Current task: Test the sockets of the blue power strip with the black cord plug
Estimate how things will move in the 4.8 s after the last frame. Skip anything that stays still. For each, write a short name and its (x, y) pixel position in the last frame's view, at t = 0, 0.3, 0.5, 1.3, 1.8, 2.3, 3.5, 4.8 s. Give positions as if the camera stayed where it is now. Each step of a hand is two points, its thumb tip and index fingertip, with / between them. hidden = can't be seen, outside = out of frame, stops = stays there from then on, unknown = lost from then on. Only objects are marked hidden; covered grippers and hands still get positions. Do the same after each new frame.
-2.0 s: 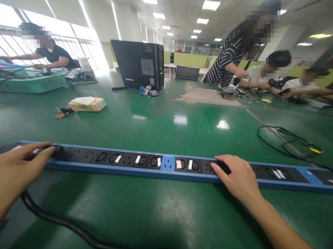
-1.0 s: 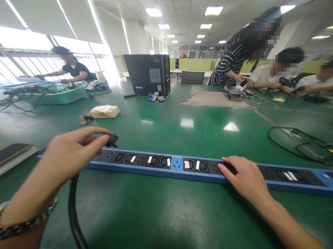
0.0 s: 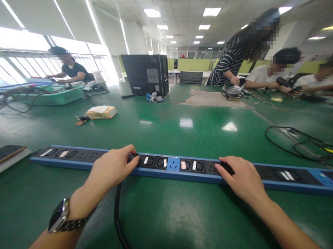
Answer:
black power plug with cord: (131, 158) (133, 159) (132, 159) (170, 162) (172, 163) (174, 165) (239, 167) (215, 165)
left hand: (140, 156)/(135, 158) (139, 158)/(135, 159) (141, 158)/(137, 158) (175, 163)/(171, 155) (179, 166)/(178, 160) (174, 160)/(178, 159) (167, 156)/(167, 157) (171, 158)/(170, 157)
right hand: (218, 165)/(220, 162) (217, 166)/(220, 162) (217, 165)/(220, 162) (217, 165)/(219, 162) (217, 165)/(219, 162) (209, 163)/(209, 161) (237, 160)/(247, 172) (213, 161)/(225, 174)

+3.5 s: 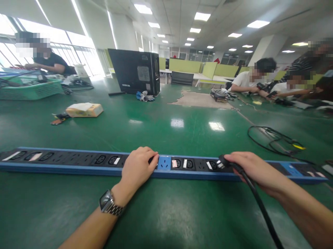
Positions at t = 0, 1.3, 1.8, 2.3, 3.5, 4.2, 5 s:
black power plug with cord: (226, 163) (205, 162) (260, 165) hidden (303, 169) (294, 168) (291, 165)
right hand: (224, 156)/(233, 168) (203, 159)/(213, 170) (256, 163)/(271, 174) unknown

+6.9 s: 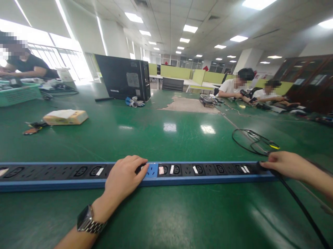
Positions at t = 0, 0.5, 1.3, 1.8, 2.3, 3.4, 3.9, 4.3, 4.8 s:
black power plug with cord: (263, 166) (237, 168) (233, 168) (240, 147) (192, 169) (190, 169) (189, 171) (195, 153) (145, 169)
left hand: (148, 165)/(148, 163) (149, 165)/(148, 163) (148, 165)/(148, 164) (149, 165)/(148, 163) (148, 165)/(149, 164) (149, 165)/(149, 162) (200, 183)/(203, 190) (201, 163)/(207, 174) (145, 172)/(151, 188)
right hand: (261, 162)/(272, 168) (232, 163)/(239, 168) (230, 165)/(236, 168) (238, 146)/(244, 147) (190, 161)/(193, 165) (187, 166)/(188, 169) (196, 158)/(199, 163) stops

